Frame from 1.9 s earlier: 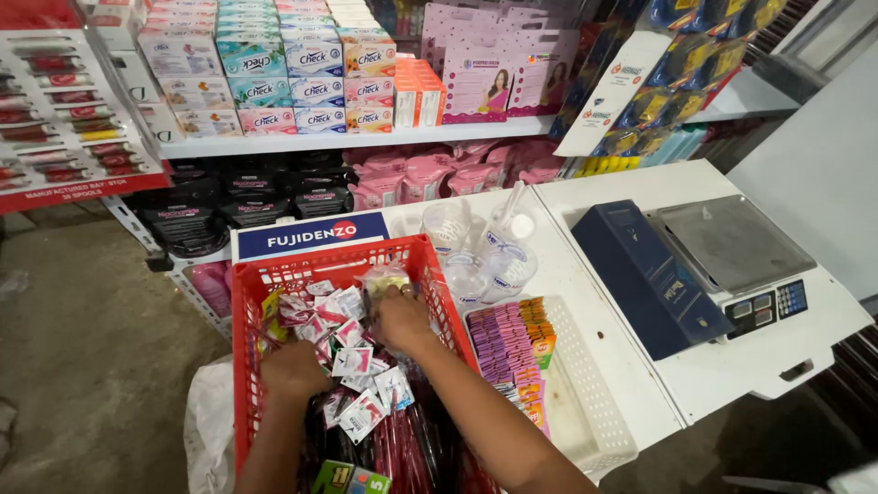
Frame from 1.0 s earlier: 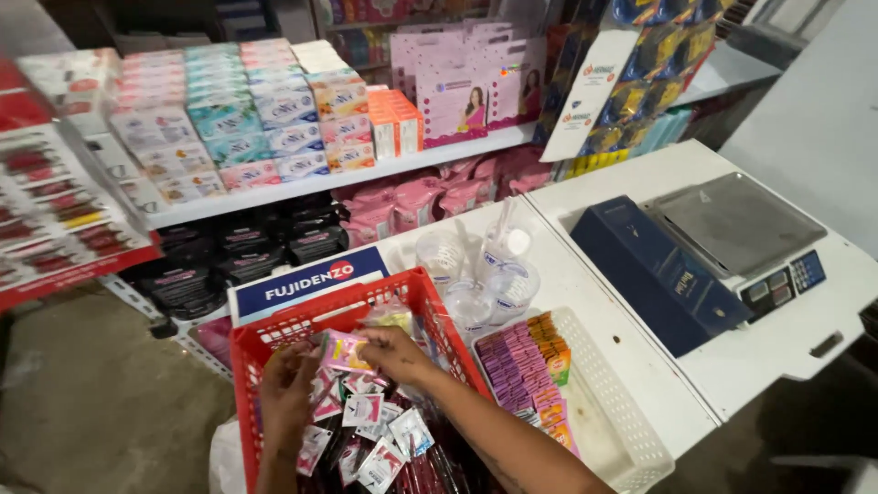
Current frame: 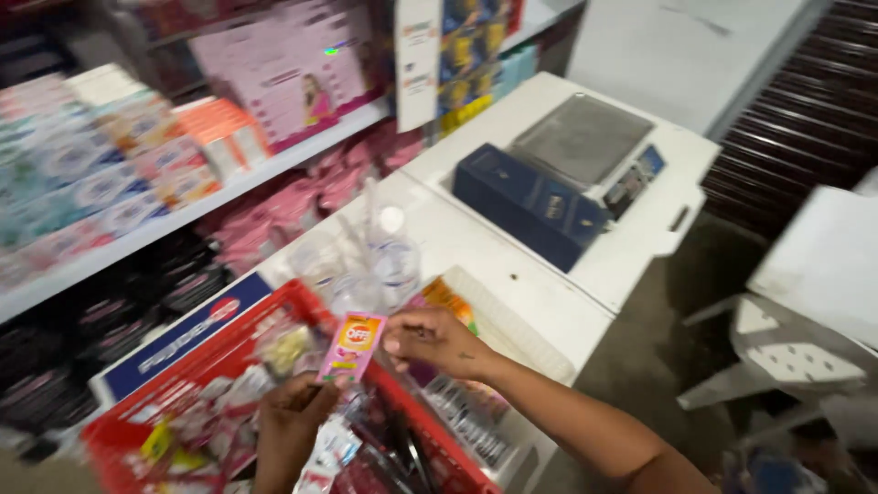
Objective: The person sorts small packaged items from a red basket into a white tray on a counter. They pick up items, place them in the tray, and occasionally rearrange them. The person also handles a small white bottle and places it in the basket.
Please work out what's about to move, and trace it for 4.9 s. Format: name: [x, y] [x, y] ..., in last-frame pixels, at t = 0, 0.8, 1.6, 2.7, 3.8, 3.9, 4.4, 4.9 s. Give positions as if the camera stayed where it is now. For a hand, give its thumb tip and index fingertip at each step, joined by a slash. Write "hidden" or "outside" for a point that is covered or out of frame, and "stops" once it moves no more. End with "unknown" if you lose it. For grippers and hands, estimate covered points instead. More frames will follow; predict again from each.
pink and orange OFF! sachet: [353, 346] [494, 387] [482, 390] [402, 402] stops
stack of white and pink sachets: hidden hidden hidden hidden [176, 436] [177, 432] [197, 424] [200, 421]
left hand: [337, 386]/[337, 393] [473, 395]/[477, 375] [476, 398]/[475, 380] [159, 413]/[167, 410] [125, 425]/[175, 396] [126, 421]/[176, 395] [158, 413]/[190, 395] [144, 408]/[196, 385]
right hand: [390, 342]/[381, 341] [507, 387]/[507, 385] [494, 411]/[495, 393] [252, 429]/[222, 400] [276, 403]/[230, 382] [280, 396]/[252, 384] [211, 389]/[187, 394] [209, 400]/[194, 386]

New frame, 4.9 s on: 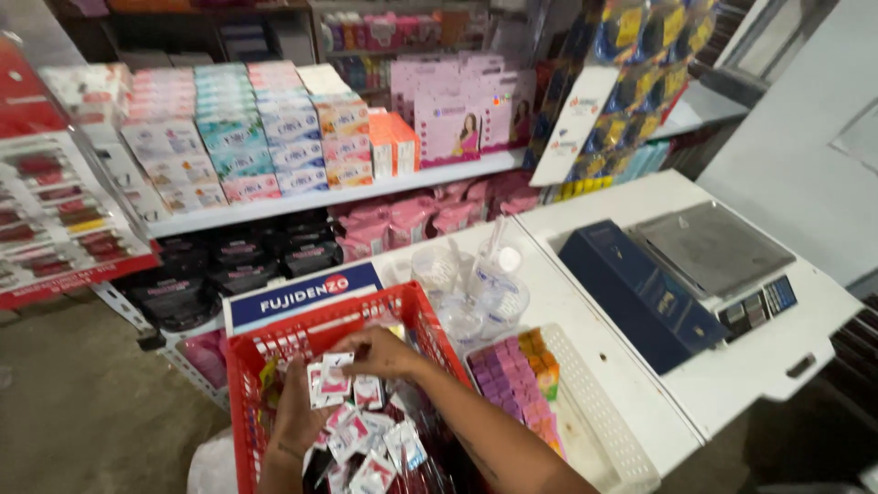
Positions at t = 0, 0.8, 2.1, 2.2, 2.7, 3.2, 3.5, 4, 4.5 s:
stack of white and pink sachets: [327, 383] [309, 374] [336, 384] [337, 386] [341, 385] [303, 387] [296, 393] [327, 395] [293, 384]
left hand: [294, 354]/[328, 350] [273, 363]/[299, 347] [313, 360]/[350, 362] [315, 359]/[353, 361] [317, 352]/[357, 351] [271, 369]/[312, 359] [260, 373]/[303, 366] [303, 365]/[340, 374] [248, 366]/[297, 353]
right hand: [342, 367]/[333, 351] [319, 377]/[329, 360] [332, 377]/[326, 357] [335, 371]/[328, 360] [337, 362]/[330, 360] [375, 396]/[364, 366] [350, 371]/[348, 364] [327, 378]/[327, 369] [359, 451]/[341, 425]

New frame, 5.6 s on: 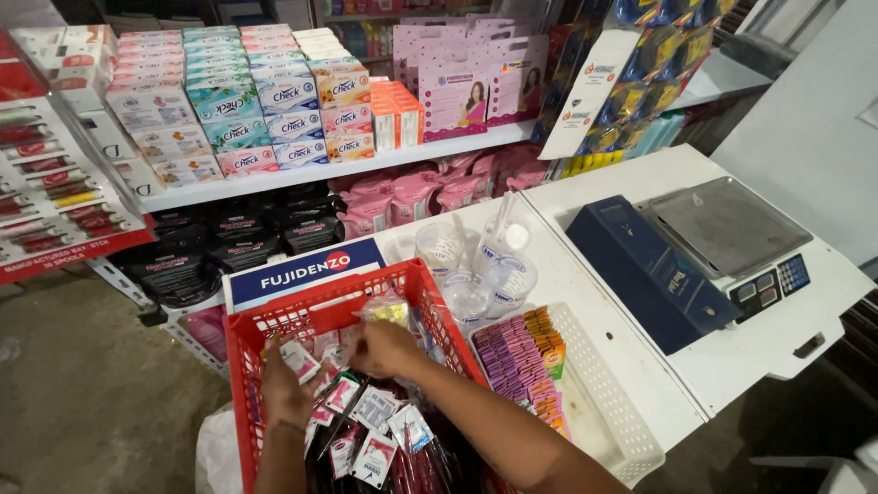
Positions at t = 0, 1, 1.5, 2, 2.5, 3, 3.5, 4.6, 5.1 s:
stack of white and pink sachets: [299, 361] [307, 360] [316, 358] [297, 357] [308, 360] [303, 357] [297, 361] [322, 364] [278, 355]
left hand: [269, 342]/[299, 335] [275, 340]/[309, 332] [289, 337]/[311, 333] [295, 343]/[294, 330] [275, 330]/[311, 335] [271, 331]/[306, 329] [266, 338]/[291, 338] [293, 328]/[332, 334] [231, 336]/[278, 325]
right hand: [353, 366]/[357, 359] [340, 345]/[338, 324] [329, 350]/[348, 354] [341, 364]/[344, 345] [341, 330]/[337, 327] [347, 327]/[343, 323] [348, 371]/[352, 354] [325, 399]/[302, 335] [321, 341]/[327, 346]

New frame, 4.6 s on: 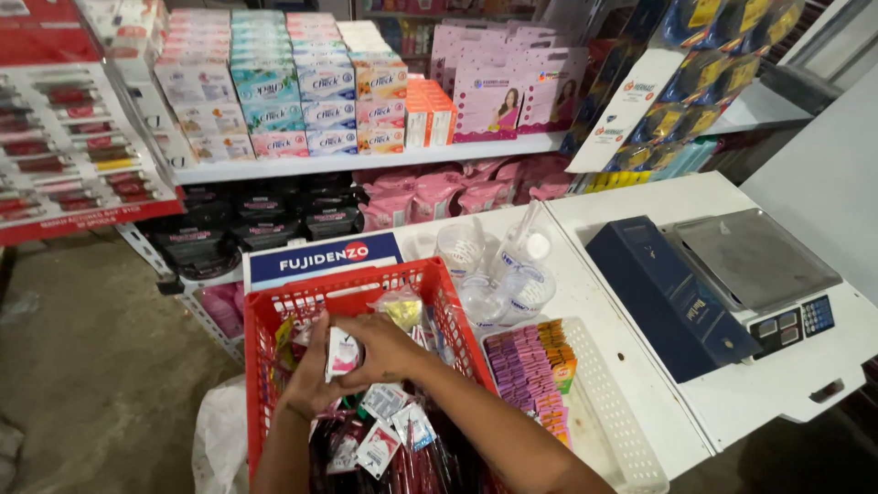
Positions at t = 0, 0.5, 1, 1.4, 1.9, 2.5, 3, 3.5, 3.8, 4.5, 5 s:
stack of white and pink sachets: [342, 353] [300, 339] [304, 339] [304, 339] [302, 337] [340, 355] [336, 353] [302, 338] [297, 339] [322, 344] [309, 342]
left hand: [317, 315]/[353, 325] [257, 316]/[302, 310] [258, 317]/[300, 310] [258, 317]/[299, 308] [258, 315]/[293, 307] [318, 317]/[353, 330] [318, 308]/[341, 321] [259, 310]/[300, 304] [256, 310]/[292, 305] [300, 311]/[325, 309] [290, 314]/[303, 308]
right hand: [343, 388]/[325, 323] [342, 331]/[346, 335] [355, 352]/[365, 349] [342, 370]/[351, 371] [347, 400]/[343, 378] [348, 346]/[331, 334] [335, 390]/[321, 311] [328, 377]/[331, 345] [358, 317]/[354, 299] [331, 341]/[343, 340] [328, 383]/[348, 372]

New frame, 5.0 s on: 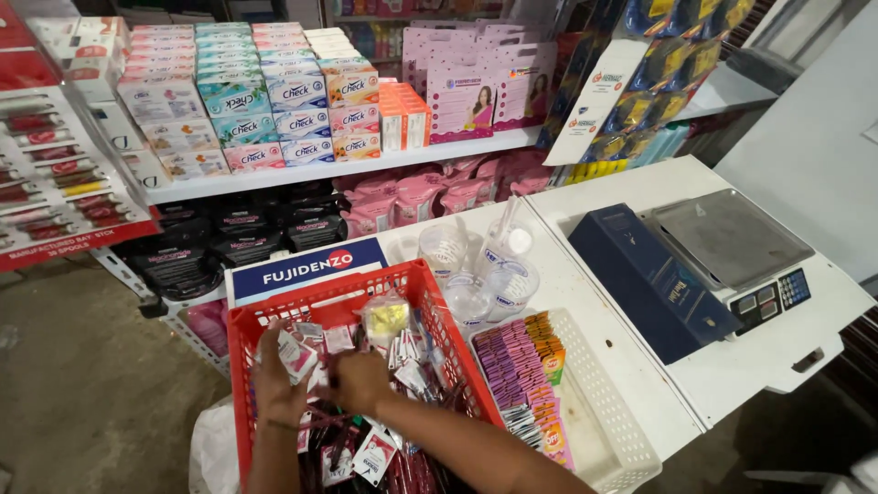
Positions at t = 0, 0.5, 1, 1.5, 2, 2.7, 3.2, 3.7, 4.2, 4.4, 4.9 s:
stack of white and pink sachets: [294, 354] [281, 360] [303, 356] [296, 355] [304, 361] [325, 356] [333, 357] [304, 354] [295, 354] stops
left hand: [272, 327]/[285, 321] [258, 331]/[271, 325] [289, 331]/[298, 317] [284, 328]/[287, 320] [289, 328]/[299, 324] [294, 321]/[336, 331] [341, 339]/[339, 334] [286, 322]/[302, 322] [270, 323]/[294, 326] [266, 322]/[292, 325] [269, 322]/[297, 319]
right hand: [316, 393]/[336, 380] [340, 323]/[344, 325] [318, 352]/[328, 351] [358, 421]/[353, 406] [341, 335]/[372, 333] [318, 386]/[310, 325] [332, 396]/[326, 338] [378, 371]/[354, 348] [367, 397]/[358, 383] [380, 449]/[367, 431] [346, 364]/[342, 361]

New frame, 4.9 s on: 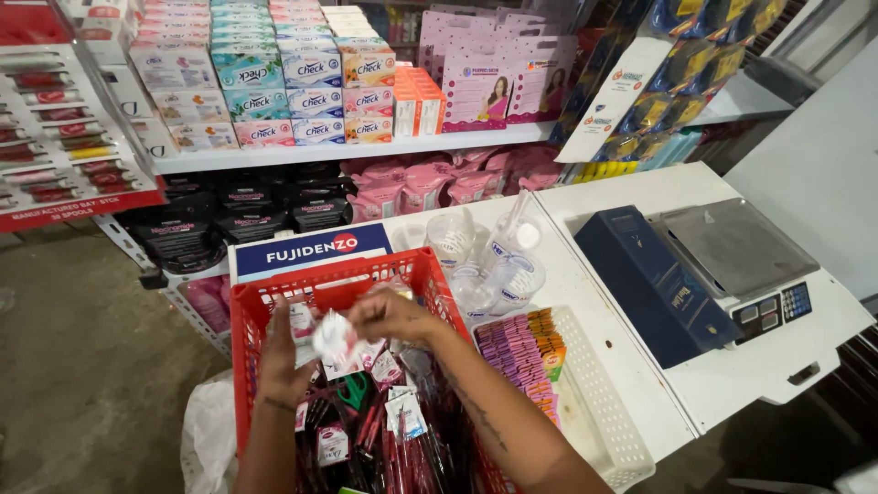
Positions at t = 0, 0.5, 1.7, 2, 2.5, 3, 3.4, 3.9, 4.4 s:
stack of white and pink sachets: [300, 331] [320, 332] [343, 335] [378, 334] [617, 392] [586, 455] [567, 462] [587, 452] [590, 437]
left hand: [276, 300]/[303, 300] [326, 313]/[317, 312] [322, 307]/[346, 315] [378, 317]/[388, 305] [641, 394]/[583, 321] [594, 477]/[571, 441] outside/[578, 478] outside/[608, 454] [651, 492]/[602, 440]
right hand: [351, 347]/[347, 344] [330, 336]/[331, 289] [346, 322]/[351, 315] [393, 335]/[372, 288] [637, 406]/[604, 375] [595, 477]/[569, 435] [590, 485]/[552, 438] [604, 462]/[571, 440] [578, 422]/[571, 403]

